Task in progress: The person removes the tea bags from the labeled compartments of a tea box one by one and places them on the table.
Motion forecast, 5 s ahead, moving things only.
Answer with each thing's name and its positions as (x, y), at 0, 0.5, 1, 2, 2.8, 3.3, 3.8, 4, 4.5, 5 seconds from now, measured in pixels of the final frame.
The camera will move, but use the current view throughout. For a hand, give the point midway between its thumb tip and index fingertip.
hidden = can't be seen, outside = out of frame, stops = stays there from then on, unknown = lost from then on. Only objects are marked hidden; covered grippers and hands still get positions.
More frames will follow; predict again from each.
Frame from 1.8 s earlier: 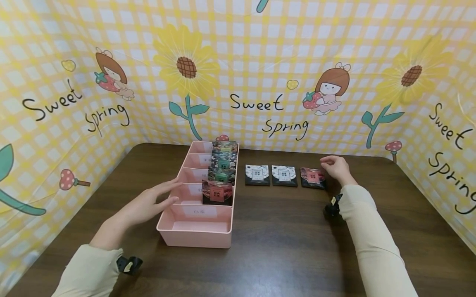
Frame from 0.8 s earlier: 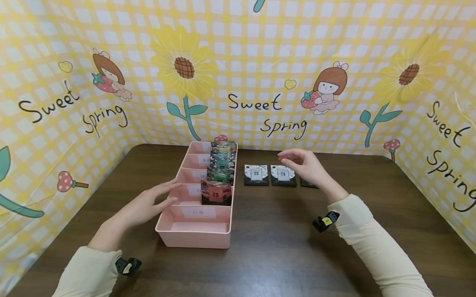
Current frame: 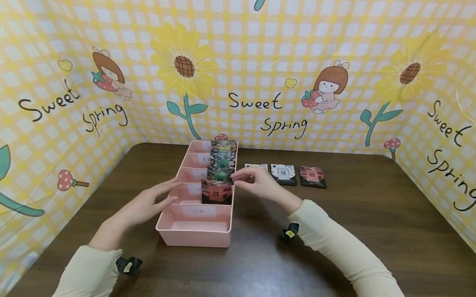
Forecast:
red tea bag: (216, 193) (217, 193) (216, 192) (218, 174) (245, 170) (254, 176) (260, 181) (261, 185) (259, 192) (257, 194)
right hand: (225, 180) (219, 183) (219, 179) (226, 163) (253, 159) (261, 166) (267, 171) (266, 174) (263, 180) (260, 181)

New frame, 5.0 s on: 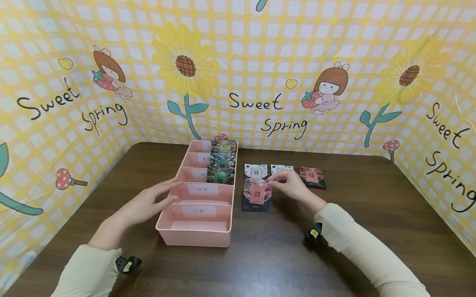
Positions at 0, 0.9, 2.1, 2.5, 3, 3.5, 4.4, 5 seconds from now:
green tea bag: (221, 176) (221, 176) (221, 176) (221, 176) (221, 176) (221, 176) (221, 172) (223, 161)
right hand: (260, 182) (257, 186) (252, 173) (240, 168) (228, 165) (224, 167) (223, 162) (229, 150)

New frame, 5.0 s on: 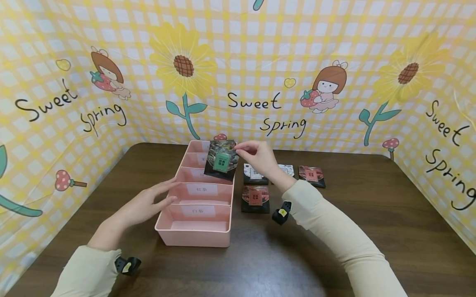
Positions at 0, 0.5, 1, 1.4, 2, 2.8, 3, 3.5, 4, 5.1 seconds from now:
green tea bag: (222, 161) (227, 161) (236, 163) (243, 167) (255, 173) (273, 180) (276, 181) (283, 188) (286, 191) (285, 196)
right hand: (228, 150) (234, 149) (244, 152) (250, 155) (262, 160) (279, 168) (282, 169) (288, 175) (290, 177) (286, 182)

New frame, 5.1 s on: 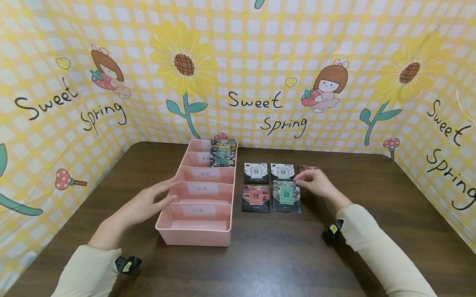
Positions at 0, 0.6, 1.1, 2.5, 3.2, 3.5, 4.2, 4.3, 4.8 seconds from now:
green tea bag: (286, 196) (285, 198) (280, 203) stops
right hand: (287, 181) (285, 184) (285, 182) (249, 159) (231, 154) (227, 154) stops

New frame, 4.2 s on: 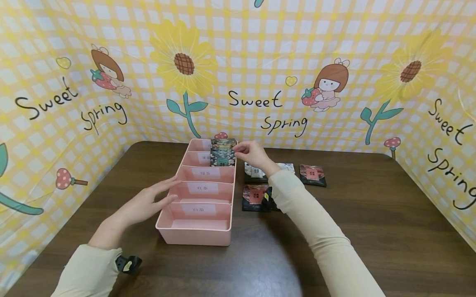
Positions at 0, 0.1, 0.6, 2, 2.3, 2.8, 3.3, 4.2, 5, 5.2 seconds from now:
dark teal tea bag: (222, 158) (222, 158) (222, 158) (222, 154) (224, 152) (229, 149) (243, 150) (270, 158) (293, 170) (300, 173)
right hand: (226, 152) (226, 152) (226, 152) (226, 146) (229, 144) (237, 140) (251, 140) (279, 148) (302, 159) (307, 162)

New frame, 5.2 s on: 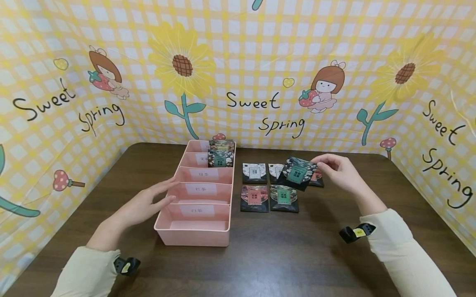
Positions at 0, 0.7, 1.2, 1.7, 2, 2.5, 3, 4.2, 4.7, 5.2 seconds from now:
dark teal tea bag: (297, 173) (316, 185) (320, 193) (319, 194) (317, 195) (315, 197) stops
right hand: (304, 162) (321, 174) (325, 181) (321, 180) (317, 181) (314, 182) (313, 183) (297, 173) (274, 166) (254, 158)

